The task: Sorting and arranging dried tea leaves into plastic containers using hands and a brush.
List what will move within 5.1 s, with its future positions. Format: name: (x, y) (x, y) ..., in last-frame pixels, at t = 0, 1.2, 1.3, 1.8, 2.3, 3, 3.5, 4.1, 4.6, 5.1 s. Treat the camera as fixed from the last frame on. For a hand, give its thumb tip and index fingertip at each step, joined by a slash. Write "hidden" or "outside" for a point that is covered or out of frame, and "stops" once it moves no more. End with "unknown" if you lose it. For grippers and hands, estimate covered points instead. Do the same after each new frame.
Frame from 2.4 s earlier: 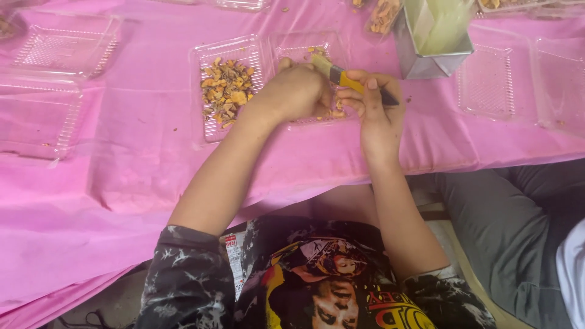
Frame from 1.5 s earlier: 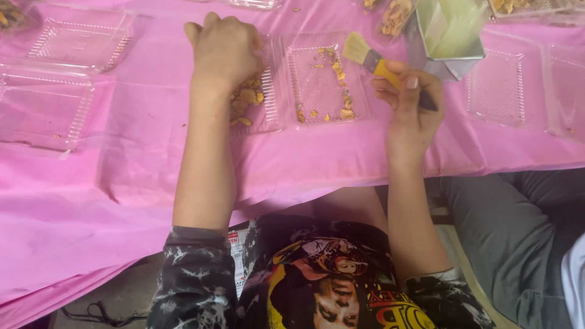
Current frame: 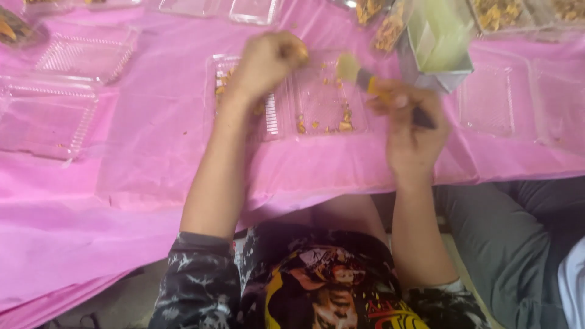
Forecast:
yellow-handled brush: (382, 90) (404, 84) (417, 73) (380, 96) (373, 95) (371, 97) (373, 97) (373, 96) (394, 91) (381, 105)
clear clamshell container with dried pieces: (289, 95) (289, 95) (289, 95) (289, 95) (291, 83) (290, 85) (282, 95) stops
dried orange piece: hidden hidden hidden hidden hidden hidden hidden (350, 116) (342, 99) (321, 50)
left hand: (298, 51)/(302, 54) (323, 69)/(334, 73) (322, 78)/(329, 76) (343, 77)/(344, 77) (309, 81)/(311, 77) (294, 90)/(300, 94) (305, 129)/(311, 123) (345, 117)/(346, 112) (345, 104)/(333, 105) (315, 46)/(321, 47)
right hand: (399, 93)/(386, 89) (419, 96)/(415, 92) (416, 97)/(415, 88) (379, 107)/(375, 101) (368, 116)/(365, 101) (367, 115)/(363, 104) (364, 114)/(363, 104) (367, 115)/(363, 103) (389, 104)/(383, 99) (405, 118)/(397, 106)

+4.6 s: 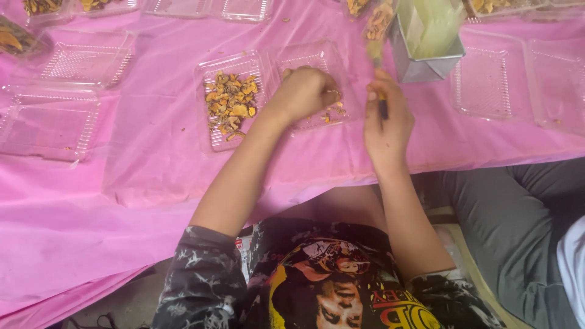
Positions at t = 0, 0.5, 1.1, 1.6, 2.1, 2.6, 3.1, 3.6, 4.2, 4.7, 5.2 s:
yellow-handled brush: (379, 80) (361, 93) (346, 80) (366, 84) (325, 52) (324, 54) (325, 95) (364, 79) (344, 76) (359, 76) (333, 93)
clear clamshell container with dried pieces: (273, 93) (273, 93) (273, 93) (272, 99) (272, 84) (272, 86) (271, 84) (262, 90) stops
dried orange piece: (333, 92) (308, 45) hidden hidden hidden hidden hidden hidden hidden hidden hidden
dried orange piece: hidden hidden hidden hidden hidden hidden hidden hidden (330, 110) (323, 83) (299, 52)
left hand: (336, 97)/(324, 99) (302, 42)/(308, 42) (236, 36)/(234, 45) (289, 105)/(283, 96) (267, 91)/(274, 86) (269, 88)/(274, 85) (277, 89)/(275, 85) (315, 121)/(323, 92) (329, 119)/(319, 117) (325, 84)/(306, 93) (305, 57)/(307, 59)
right hand: (375, 93)/(370, 89) (382, 103)/(377, 93) (359, 89)/(355, 84) (363, 99)/(360, 91) (322, 52)/(332, 43) (323, 54)/(331, 43) (326, 81)/(328, 62) (392, 75)/(385, 76) (357, 85)/(350, 79) (385, 86)/(375, 84) (370, 99)/(351, 94)

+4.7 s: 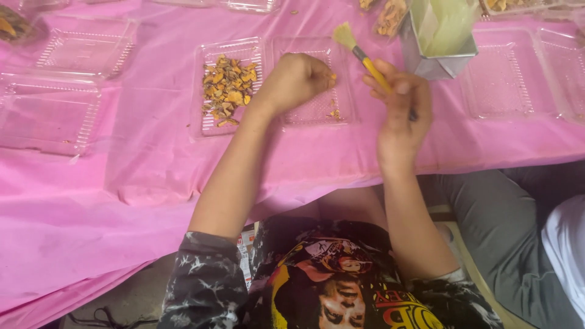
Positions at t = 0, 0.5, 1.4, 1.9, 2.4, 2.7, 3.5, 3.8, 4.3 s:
yellow-handled brush: (375, 72) (349, 90) (369, 97) (362, 87) (358, 84) stops
dried orange piece: (332, 78) (308, 45) hidden hidden hidden hidden hidden hidden hidden
left hand: (334, 79)/(313, 88) (315, 51)/(317, 52) (213, 59)/(221, 70) (308, 93)/(298, 88) (322, 106)/(321, 100) (328, 122)/(330, 105) (332, 112)/(328, 114) (324, 102)/(316, 107) (335, 118)/(321, 114)
right hand: (404, 83)/(390, 81) (390, 97)/(366, 92) (410, 98)/(387, 101) (387, 96)/(373, 94) (374, 94)/(364, 92) (372, 95)/(362, 88) stops

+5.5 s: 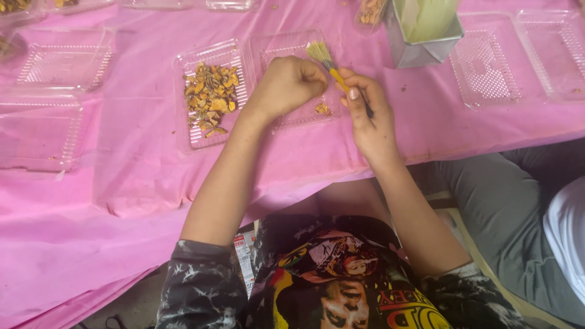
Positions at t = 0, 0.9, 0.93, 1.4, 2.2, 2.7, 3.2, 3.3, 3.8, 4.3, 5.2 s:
yellow-handled brush: (340, 80) (359, 72) (358, 75) (346, 79) (346, 78) (363, 80) (334, 70) (317, 94) (337, 87) (346, 91) (353, 82)
dried orange piece: (322, 109) (322, 109) (322, 109) (322, 109) (328, 104) (313, 69) (269, 40) (268, 35) hidden hidden hidden
left hand: (321, 85)/(325, 93) (207, 270)/(235, 257) (220, 255)/(249, 241) (311, 114)/(301, 103) (325, 106)/(321, 107) (304, 79)/(305, 85) (273, 42)/(279, 36) (274, 39)/(279, 39) (216, 65)/(210, 67) (159, 65)/(155, 56) (263, 77)/(275, 76)
right hand: (353, 91)/(346, 83) (378, 91)/(366, 83) (376, 90)/(365, 83) (360, 89)/(357, 70) (356, 91)/(352, 74) (382, 93)/(372, 89) (346, 100)/(337, 99) (332, 102)/(323, 93) (356, 100)/(349, 97) (363, 99)/(358, 98) (350, 101)/(350, 90)

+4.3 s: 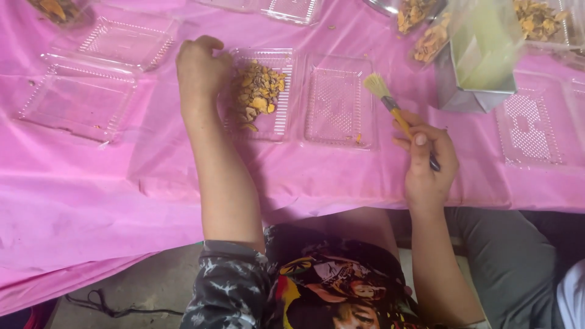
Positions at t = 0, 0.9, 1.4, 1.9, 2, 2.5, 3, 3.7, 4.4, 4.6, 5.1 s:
yellow-handled brush: (401, 122) (409, 114) (395, 117) (397, 120) (396, 117) (427, 114) (444, 127) (431, 131) (399, 133) (402, 137) (438, 159)
clear clamshell container with dried pieces: (299, 98) (299, 98) (299, 98) (299, 98) (299, 98) (299, 98) (299, 98) (299, 98) (299, 98) (299, 98) (308, 89)
left hand: (221, 60)/(218, 51) (317, 91)/(329, 92) (355, 128)/(356, 127) (358, 131)/(359, 129) (357, 132)/(355, 130) (351, 113)/(353, 114) (338, 114)/(336, 119) (349, 122)/(345, 124) (341, 52)/(341, 55) (244, 59)/(248, 62) (240, 83)/(235, 77)
right hand: (419, 134)/(409, 130) (399, 131)/(402, 121) (381, 138)/(381, 125) (381, 139)/(382, 127) (381, 139)/(382, 126) (409, 131)/(406, 124) (434, 144)/(431, 136) (424, 146)/(421, 139) (413, 149)/(401, 128) (419, 148)/(405, 136) (448, 166)/(447, 151)

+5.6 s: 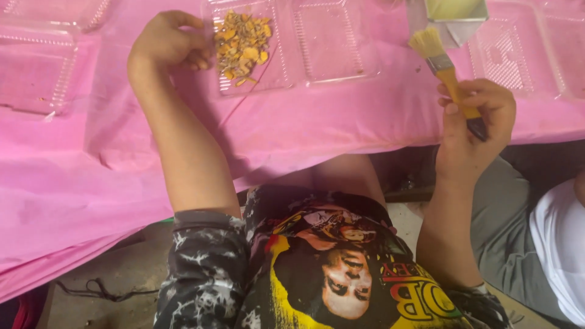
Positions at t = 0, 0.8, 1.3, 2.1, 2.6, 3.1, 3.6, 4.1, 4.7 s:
yellow-handled brush: (450, 82) outside outside stops
small clear plastic bag: hidden hidden hidden outside outside outside (264, 46) (266, 61) (275, 102)
left hand: (213, 44)/(212, 39) outside/(239, 5) (232, 2)/outside (220, 8)/(233, 1) outside unknown
right hand: (454, 101)/(467, 101) outside unknown

